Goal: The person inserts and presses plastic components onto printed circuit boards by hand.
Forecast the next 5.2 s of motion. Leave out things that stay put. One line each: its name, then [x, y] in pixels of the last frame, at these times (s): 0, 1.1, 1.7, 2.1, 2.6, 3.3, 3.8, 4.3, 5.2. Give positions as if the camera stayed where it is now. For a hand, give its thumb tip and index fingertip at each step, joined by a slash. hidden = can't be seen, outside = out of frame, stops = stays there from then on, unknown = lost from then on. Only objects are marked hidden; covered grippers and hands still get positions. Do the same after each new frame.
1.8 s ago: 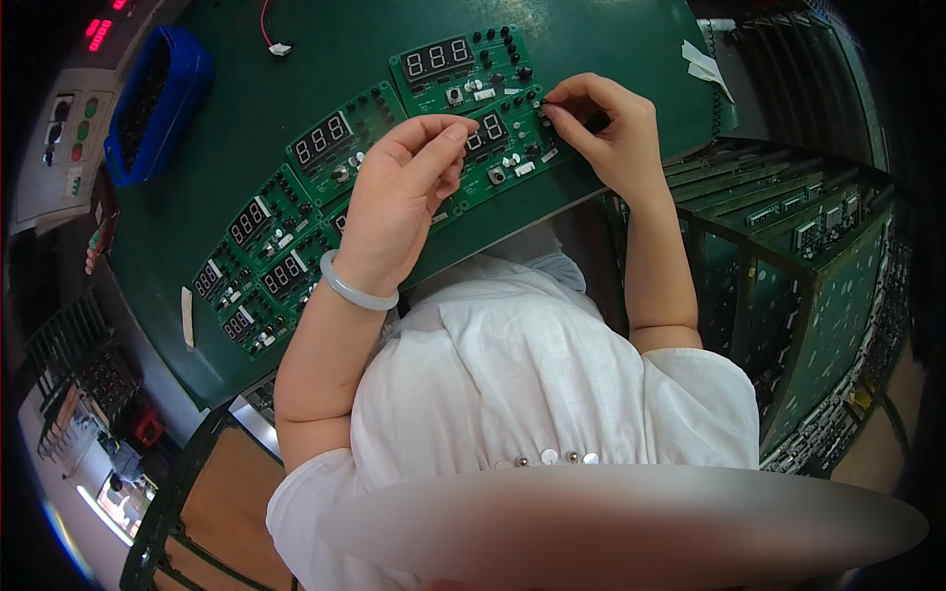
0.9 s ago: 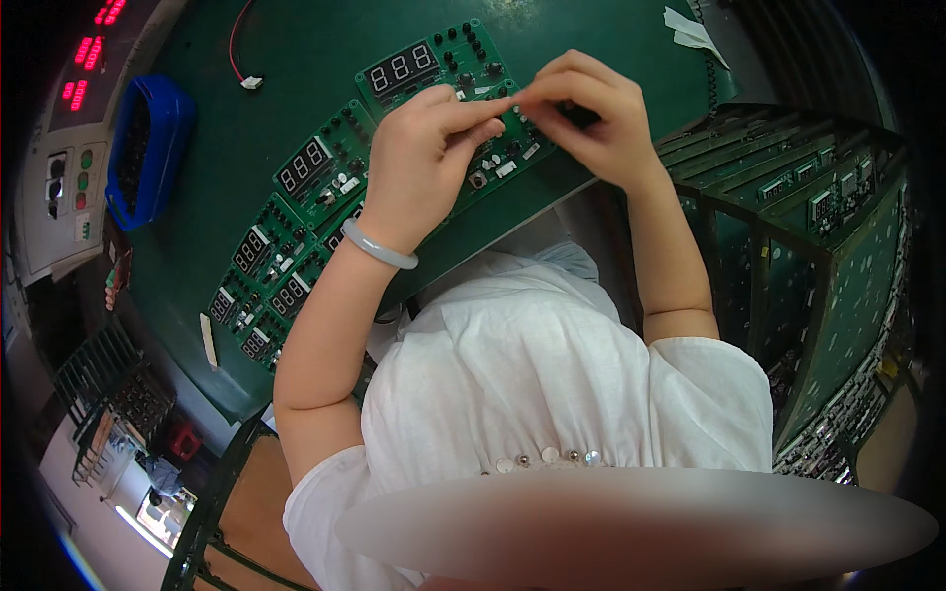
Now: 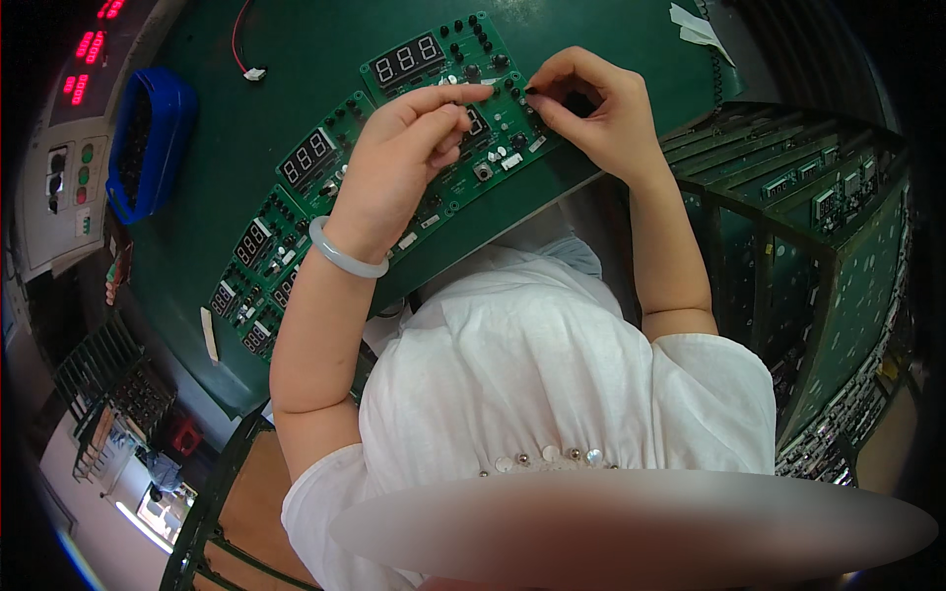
handful of small black plastic caps: hidden hidden hidden hidden hidden hidden hidden [459, 151] [459, 181]
left hand: [463, 110]/[485, 90] [483, 125]/[495, 116] [493, 110]/[498, 104] [497, 113]/[497, 105] [489, 115]/[491, 108] [499, 155]/[501, 124] [475, 125]/[477, 97] [407, 120]/[474, 108] [454, 183]/[474, 137]
right hand: [539, 104]/[542, 88] [544, 115]/[533, 100] [545, 109]/[546, 94] [548, 106]/[547, 94] [547, 107]/[545, 95] [527, 126]/[501, 86] [534, 124]/[506, 86] [503, 147]/[492, 130] [480, 169]/[474, 156]

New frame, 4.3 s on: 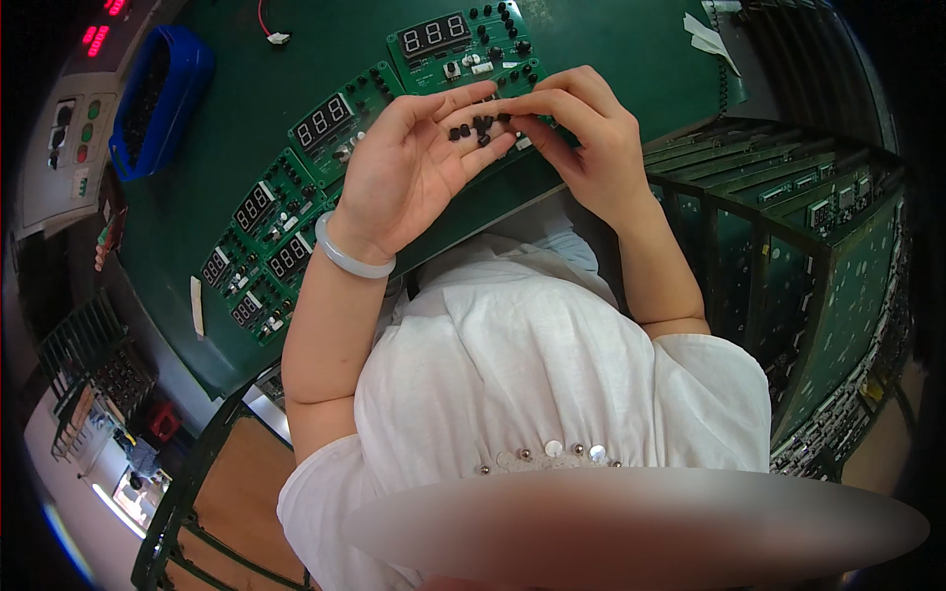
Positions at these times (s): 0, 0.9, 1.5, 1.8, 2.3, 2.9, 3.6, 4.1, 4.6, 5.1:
handful of small black plastic caps: [477, 129] [476, 157] [466, 162] [463, 165] [455, 173] [455, 167] [449, 160] hidden hidden hidden
left hand: [432, 93]/[495, 91] [473, 157]/[493, 118] [459, 167]/[478, 118] [459, 172]/[482, 118] [464, 193]/[489, 135] [460, 185]/[485, 135] [430, 167]/[463, 132] [461, 180]/[490, 167] [497, 152]/[530, 112] [502, 151]/[534, 111]
right hand: [521, 129]/[514, 109] [498, 147]/[494, 133] [487, 157]/[478, 148] [483, 159]/[474, 150] [468, 168]/[469, 159] [471, 150]/[463, 139] [575, 88]/[565, 78] [559, 99]/[547, 88] [570, 86]/[570, 77] [564, 94]/[573, 91]

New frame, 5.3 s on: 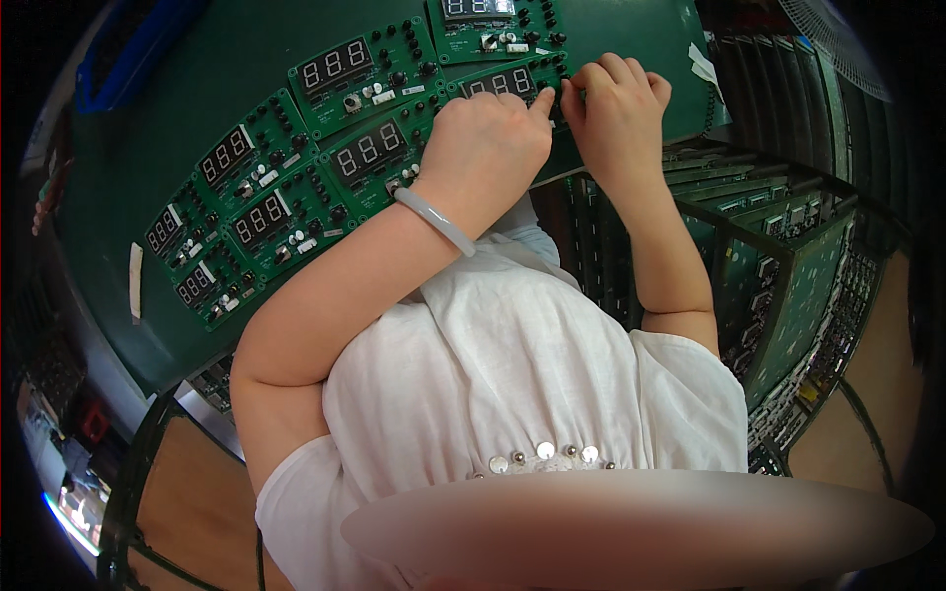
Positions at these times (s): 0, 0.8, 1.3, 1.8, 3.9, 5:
green double circuit board panel with digit displays: [197, 257] [197, 257] [197, 257] [197, 257] [198, 263] [255, 327]
right hand: [565, 87]/[578, 91] [585, 80]/[580, 67] [537, 102]/[545, 57] [541, 49]/[576, 12] [579, 36]/[581, 21] [433, 191]/[412, 168]

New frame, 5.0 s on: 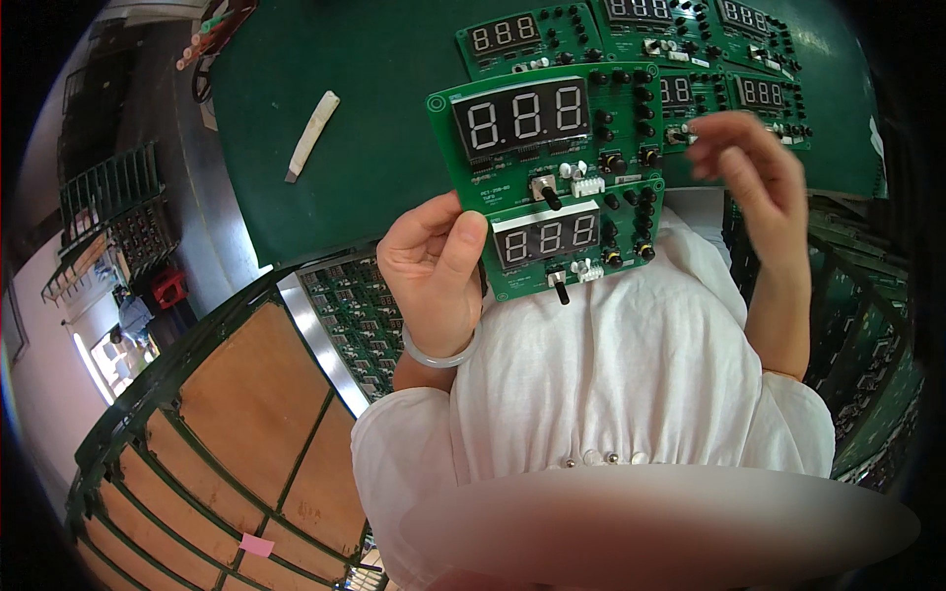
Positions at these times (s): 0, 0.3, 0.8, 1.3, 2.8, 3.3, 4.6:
green double circuit board panel with digit displays: [554, 185] [581, 191] [589, 180] [588, 175] [590, 171] [589, 176] [583, 177]
left hand: [465, 224]/[470, 187] [477, 226]/[485, 191] [481, 217]/[494, 178] [478, 213]/[494, 171] [487, 194]/[495, 160] [488, 198]/[495, 169] [488, 192]/[496, 162]
right hand: [727, 152]/[708, 124] [683, 198]/[670, 187] [683, 192]/[683, 184] [674, 187]/[672, 178] [668, 176]/[658, 171] [663, 177]/[655, 171] [661, 159]/[664, 177]

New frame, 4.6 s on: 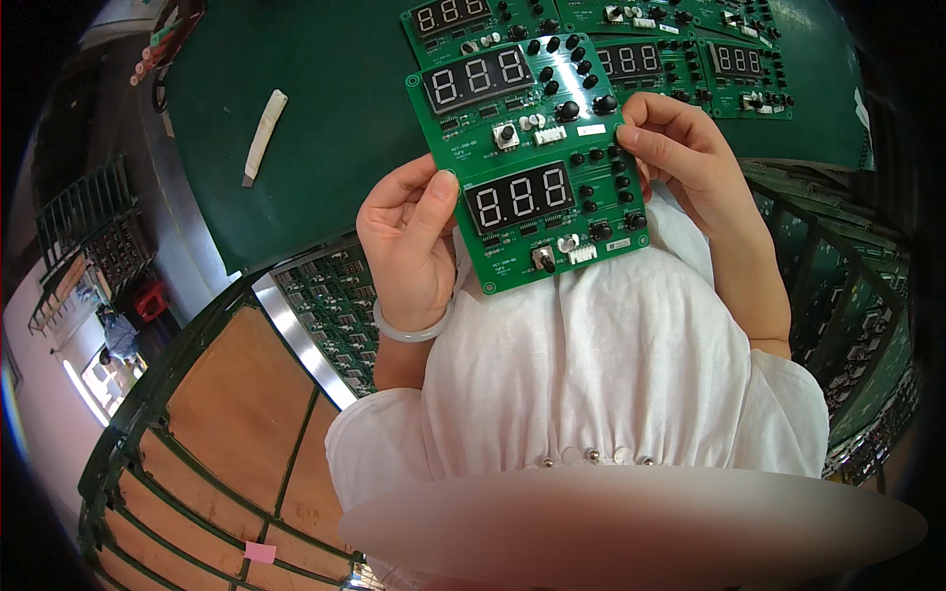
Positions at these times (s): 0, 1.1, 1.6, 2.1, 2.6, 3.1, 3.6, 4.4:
green double circuit board panel with digit displays: [532, 160] [531, 155] [535, 157] [522, 135] [401, 203] [361, 260] [354, 282] [367, 343]
left hand: [436, 184]/[443, 151] [426, 175]/[444, 144] [425, 175]/[444, 149] [421, 158]/[431, 140] [430, 131]/[458, 138] [467, 196]/[458, 205] [450, 223]/[446, 237] [422, 275]/[408, 287]
right hand: [622, 132]/[627, 151] [621, 140]/[630, 155] [623, 142]/[631, 156] [617, 141]/[625, 148] [610, 182]/[604, 165] [637, 190]/[635, 198] [701, 146]/[667, 134] [732, 108]/[710, 84]

